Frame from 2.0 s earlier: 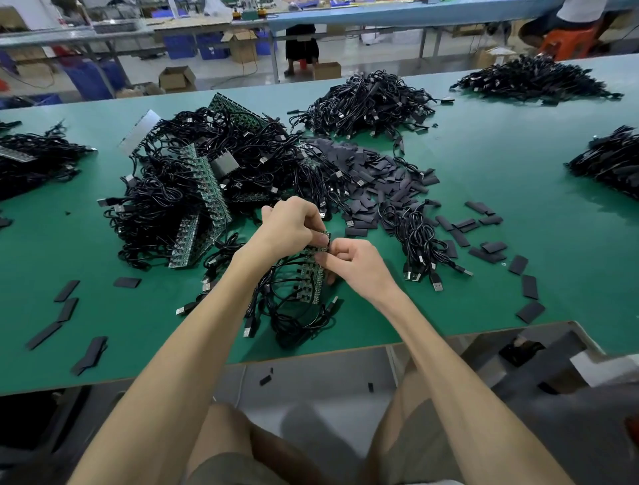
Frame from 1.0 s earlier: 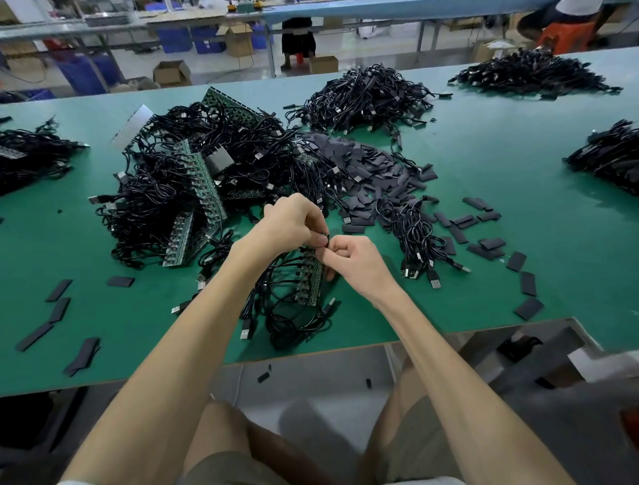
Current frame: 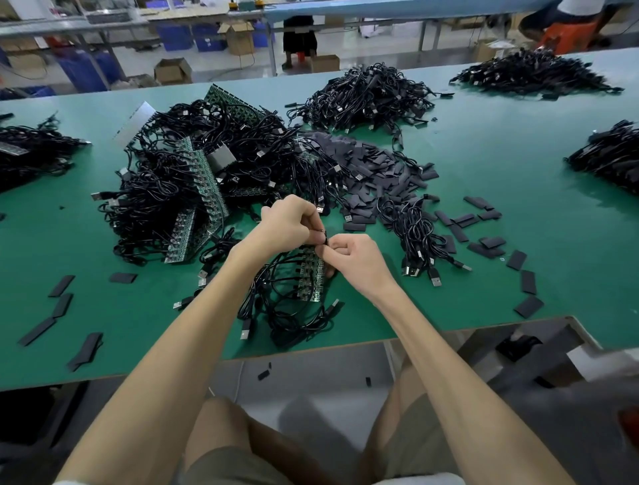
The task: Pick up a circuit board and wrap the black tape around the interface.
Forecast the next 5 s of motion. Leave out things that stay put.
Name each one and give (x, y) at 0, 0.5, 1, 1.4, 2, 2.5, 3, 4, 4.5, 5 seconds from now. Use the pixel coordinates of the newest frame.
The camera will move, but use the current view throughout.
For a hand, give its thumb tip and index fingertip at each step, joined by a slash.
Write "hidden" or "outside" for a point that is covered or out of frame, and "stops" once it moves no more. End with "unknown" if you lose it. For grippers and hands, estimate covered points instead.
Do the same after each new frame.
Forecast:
green circuit board strip with black cables: (312, 274) (312, 271) (314, 273) (315, 280) (277, 260) (268, 255) stops
black USB cable with small circuit board: hidden hidden (347, 223) (327, 258) (306, 287) (341, 298) (337, 299) (336, 303) (330, 296) (335, 282)
black USB cable with small circuit board: hidden hidden hidden hidden hidden hidden hidden hidden (305, 265) (313, 247)
left hand: (323, 240)/(321, 234) (282, 118)/(274, 121) (348, 151)/(350, 158) (343, 221)/(345, 233) (275, 222)/(269, 228) (332, 229)/(333, 231) (322, 239)/(322, 237) (324, 246)/(323, 243) (321, 234)/(322, 235) (319, 180)/(329, 173)
right hand: (320, 248)/(331, 266) (319, 242)/(320, 250) (319, 246)/(326, 258) (338, 252)/(328, 236) (338, 231)/(328, 231) (329, 239)/(333, 242) (330, 239)/(334, 239) (328, 246)/(336, 248) (340, 237)/(344, 240) (356, 228)/(365, 214)

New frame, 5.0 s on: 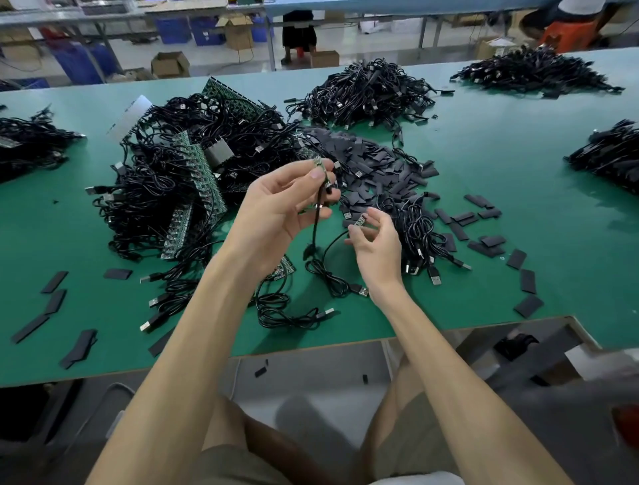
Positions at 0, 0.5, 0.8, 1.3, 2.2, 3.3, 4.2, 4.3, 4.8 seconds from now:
black USB cable with small circuit board: (313, 245) (319, 259) (319, 260) hidden hidden hidden hidden hidden hidden
flat black tape sleeve: hidden hidden hidden hidden (337, 229) (326, 235) (325, 240) (327, 236) (313, 226)
left hand: (319, 176)/(330, 170) (344, 208)/(341, 211) (346, 212)/(338, 212) (350, 231)/(361, 218) (329, 220)/(324, 224) (330, 236)/(336, 229) (330, 244)/(335, 229) (328, 243)/(330, 233) (301, 230)/(313, 223)
right hand: (355, 226)/(365, 211) (358, 204)/(330, 231) (350, 210)/(335, 220) (380, 217)/(372, 222) (370, 220)/(363, 225) (352, 225)/(349, 222) (338, 231)/(342, 227) stops

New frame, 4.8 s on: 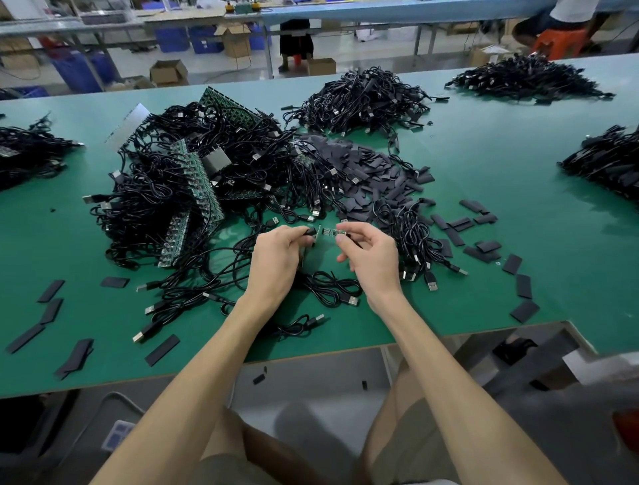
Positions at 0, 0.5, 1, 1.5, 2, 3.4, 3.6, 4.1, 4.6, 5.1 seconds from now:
flat black tape sleeve: (310, 232) (309, 234) (317, 241) (313, 240) (321, 244) stops
left hand: (298, 236)/(310, 230) (297, 237)/(308, 232) (302, 241)/(313, 234) (300, 242)/(312, 235) (309, 249)/(322, 237) (317, 247)/(324, 242) (315, 248)/(326, 243) (317, 250)/(326, 242) (311, 251)/(323, 246) (316, 251)/(325, 243)
right hand: (339, 237)/(338, 229) (330, 242)/(331, 239) (343, 235)/(344, 229) (331, 242)/(330, 238) (339, 238)/(335, 238) (336, 240)/(337, 242) (331, 243)/(334, 244) (330, 244)/(332, 245) (334, 242)/(335, 231) (335, 242)/(339, 236)

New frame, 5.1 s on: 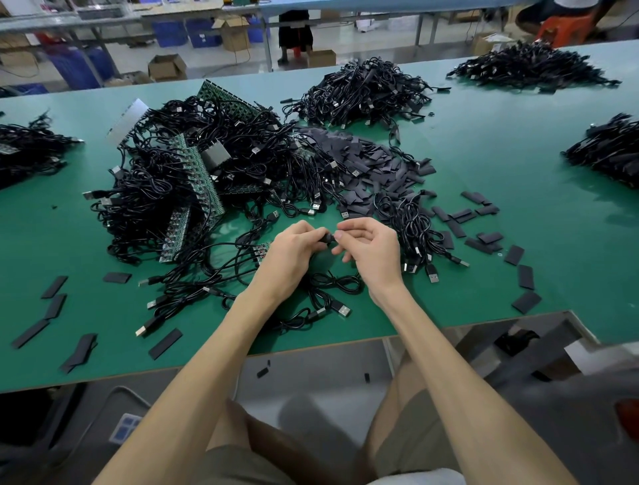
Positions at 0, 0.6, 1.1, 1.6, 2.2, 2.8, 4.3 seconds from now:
left hand: (317, 244)/(326, 237) (318, 243)/(326, 236) (315, 245)/(325, 238) (321, 242)/(325, 235) (307, 240)/(320, 232) (310, 234)/(315, 233) (312, 228)/(316, 225)

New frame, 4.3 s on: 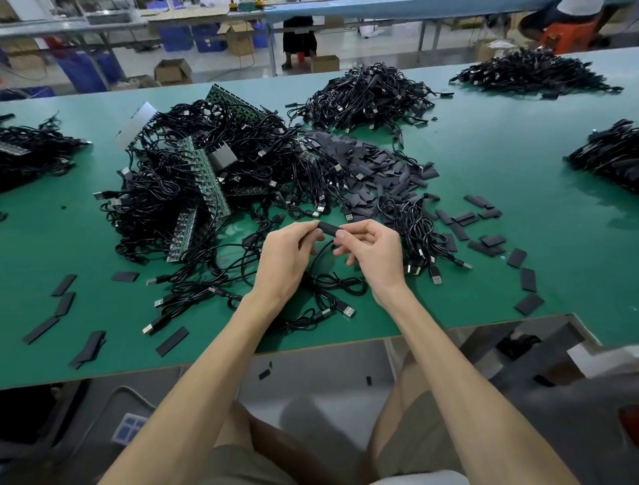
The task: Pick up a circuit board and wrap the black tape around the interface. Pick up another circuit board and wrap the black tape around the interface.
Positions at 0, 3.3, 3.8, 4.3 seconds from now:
black USB cable with small circuit board: (334, 283) (438, 219) hidden hidden
black USB cable with small circuit board: hidden hidden (325, 301) (341, 284)
bundle of sleeved black USB cables: (418, 234) (448, 233) stops
left hand: (317, 230)/(321, 226) (406, 210)/(421, 198) (328, 257)/(317, 255) (342, 240)/(333, 241)

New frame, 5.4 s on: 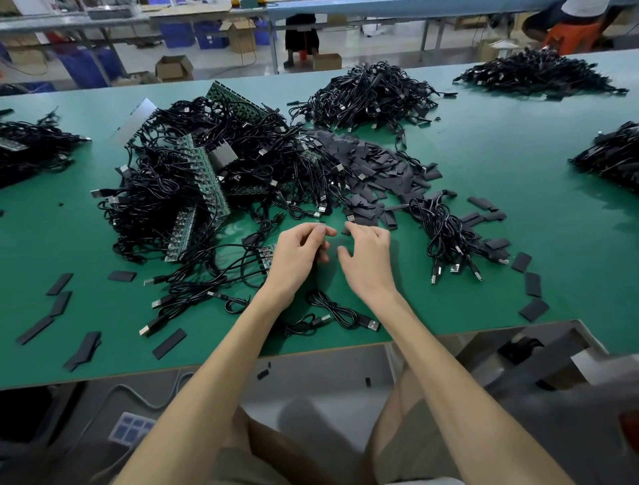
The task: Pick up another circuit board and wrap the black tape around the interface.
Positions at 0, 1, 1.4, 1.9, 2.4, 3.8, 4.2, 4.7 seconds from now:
flat black tape sleeve: hidden (334, 250) (336, 242) (336, 236) (354, 228) (349, 228) (344, 230) (350, 227)
left hand: (319, 228)/(333, 235) (317, 228)/(330, 236) (320, 230)/(330, 241) (320, 231)/(325, 252) (329, 234)/(344, 231) (326, 242)/(337, 236) (329, 245)/(337, 239) (329, 237)/(333, 241)
right hand: (343, 245)/(349, 220) (347, 242)/(343, 234) (353, 238)/(341, 237) (332, 244)/(333, 231) (346, 229)/(343, 231) (344, 234)/(341, 234) (337, 236)/(336, 238) (344, 234)/(341, 232)

